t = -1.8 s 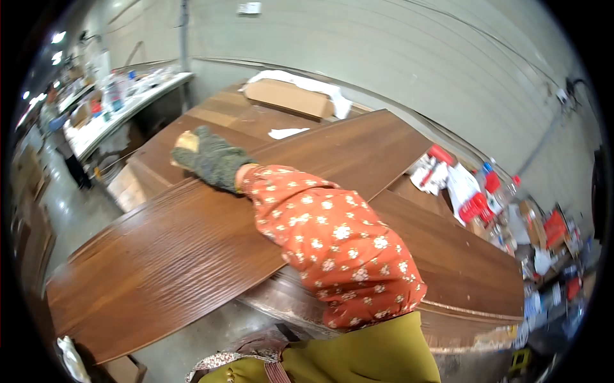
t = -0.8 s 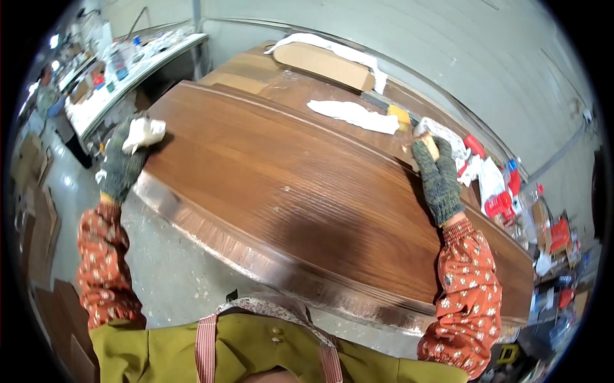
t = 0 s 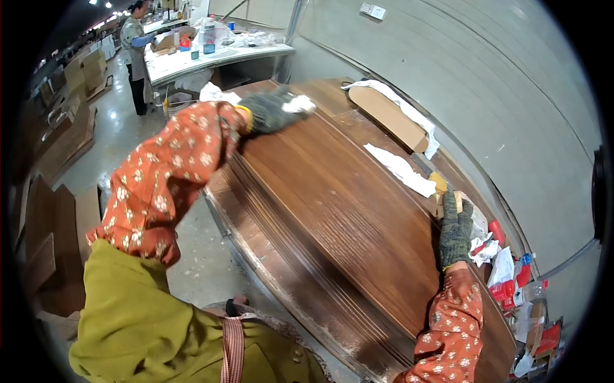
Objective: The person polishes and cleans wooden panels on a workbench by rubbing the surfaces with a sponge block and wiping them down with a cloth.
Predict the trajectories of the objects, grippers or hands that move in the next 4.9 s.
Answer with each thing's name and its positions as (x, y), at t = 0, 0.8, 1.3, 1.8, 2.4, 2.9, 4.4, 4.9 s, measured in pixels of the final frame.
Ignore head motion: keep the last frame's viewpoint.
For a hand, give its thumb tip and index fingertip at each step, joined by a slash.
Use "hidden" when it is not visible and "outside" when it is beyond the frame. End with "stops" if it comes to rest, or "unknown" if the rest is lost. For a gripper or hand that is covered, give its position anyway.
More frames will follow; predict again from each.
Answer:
brown wooden panel: (345, 201) (319, 154) (235, 105) stops
sponge block: (451, 203) (451, 199) (302, 81) (250, 73) (262, 82) (197, 116) (283, 206) (439, 369)
white wiping cloth: (288, 103) (217, 99) (171, 168) (175, 169) (175, 187) (178, 168) (191, 96) (203, 78)
left hand: (306, 113)/(302, 97) (228, 95)/(238, 93) (169, 173)/(175, 169) (173, 174)/(178, 167) (172, 191)/(182, 184) (174, 176)/(186, 164) (183, 107)/(188, 97) (215, 91)/(235, 75)
right hand: (445, 199)/(452, 195) (441, 197)/(461, 189) (289, 80)/(315, 74) (248, 56)/(257, 71) (251, 87)/(270, 78) (203, 128)/(203, 93) (280, 203)/(306, 192) (434, 352)/(459, 364)

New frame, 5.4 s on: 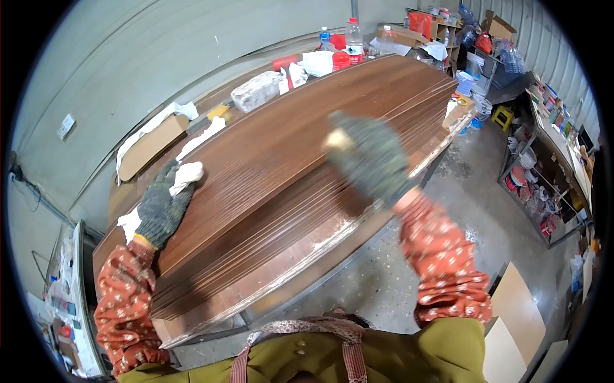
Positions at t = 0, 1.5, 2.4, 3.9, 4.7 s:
brown wooden panel: (273, 148) (341, 113) (352, 122) (316, 115) (231, 186)
sponge block: (338, 143) (405, 107) (468, 78) (421, 41) (239, 95)
white wiping cloth: (184, 178) (292, 89) (348, 68) (406, 91) (201, 253)
left hand: (185, 184)/(189, 168) (301, 94)/(295, 86) (355, 69)/(346, 67) (445, 95)/(440, 82) (209, 243)/(183, 233)
right hand: (330, 153)/(337, 119) (405, 119)/(398, 93) (465, 80)/(466, 68) (424, 45)/(411, 31) (239, 83)/(235, 89)

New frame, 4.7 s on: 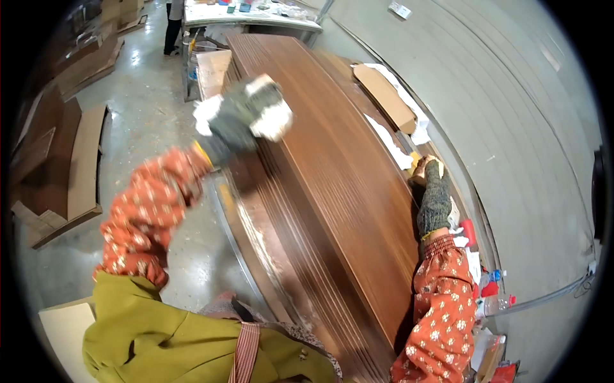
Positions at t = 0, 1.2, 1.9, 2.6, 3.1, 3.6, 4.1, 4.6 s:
brown wooden panel: (336, 163) (316, 124) (325, 132) (383, 243) (433, 356) (427, 361) (427, 361) (418, 315)
sponge block: (427, 170) (414, 156) (419, 157) (460, 265) (479, 376) outside hidden hidden
white wiping cloth: (267, 115) (252, 78) (236, 29) (347, 297) outside outside (317, 359) (332, 276)
left hand: (275, 126)/(285, 99) (246, 69)/(256, 61) (236, 34)/(235, 30) (347, 300)/(358, 279) outside/(417, 375) outside (306, 358)/(307, 336) (310, 249)/(322, 229)
right hand: (438, 167)/(434, 168) (430, 164)/(428, 160) (426, 171)/(427, 163) (461, 257)/(464, 242) (482, 363)/(480, 351) outside (468, 380)/(478, 373) (458, 336)/(464, 321)

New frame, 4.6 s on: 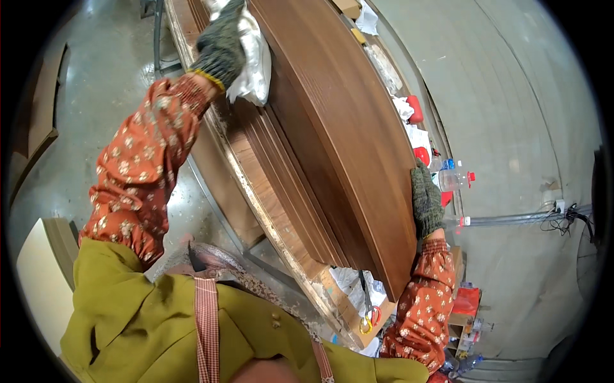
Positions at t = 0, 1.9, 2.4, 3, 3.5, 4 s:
brown wooden panel: (350, 110) (355, 97) (340, 90) (351, 150) stops
white wiping cloth: (249, 53) (369, 252) (246, 29) (273, 235) (317, 294) (323, 302)
plastic bottle with blue label: (397, 278) (397, 278) (397, 278) (397, 278) (400, 272) (357, 297)
left hand: (229, 10)/(242, 4) (340, 228)/(360, 223) (287, 78)/(289, 47) (248, 218)/(277, 207) (308, 274)/(324, 270) (324, 283)/(332, 279)
right hand: (413, 173)/(418, 162) (408, 170)/(407, 149) (405, 181)/(411, 156) (443, 271)/(450, 260) (388, 267)/(412, 275) (364, 309)/(382, 293)

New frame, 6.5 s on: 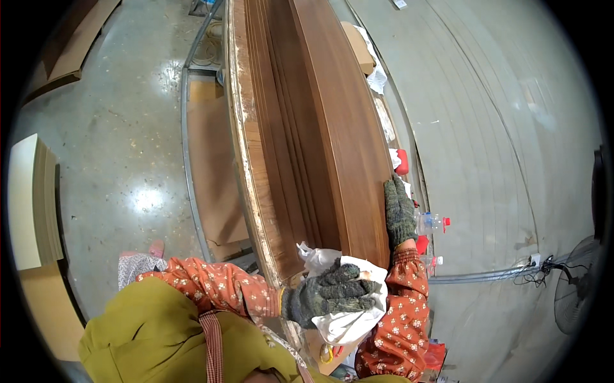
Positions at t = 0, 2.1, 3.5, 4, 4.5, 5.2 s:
brown wooden panel: (350, 110) (315, 21) outside outside outside (329, 13)
white wiping cloth: (350, 302) (283, 19) outside outside outside outside
left hand: (353, 290)/(366, 278) (279, 16)/(286, 9) outside outside outside outside
right hand: (391, 188)/(395, 178) (337, 33)/(346, 33) (324, 17)/(336, 15) (323, 17)/(336, 14) (322, 16)/(336, 14) outside

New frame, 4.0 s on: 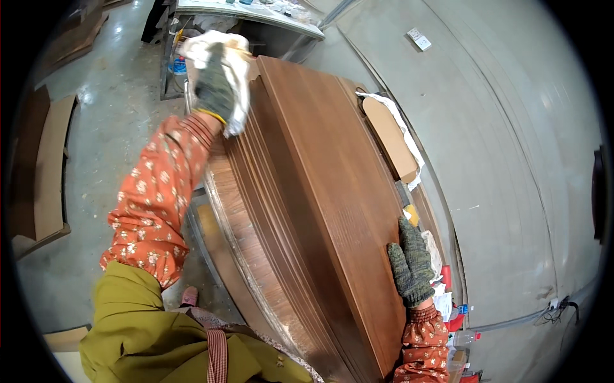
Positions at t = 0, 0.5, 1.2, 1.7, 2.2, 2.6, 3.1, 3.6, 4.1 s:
brown wooden panel: (345, 196) (348, 203) outside outside outside outside outside outside hidden
white wiping cloth: (225, 69) (258, 79) outside outside outside outside outside outside outside
left hand: (218, 56)/(238, 49) (250, 89)/(246, 90) (451, 345)/(477, 315) (420, 355)/(436, 348) outside outside outside unknown
right hand: (392, 250)/(406, 225) (390, 252)/(406, 227) outside outside outside outside outside outside outside

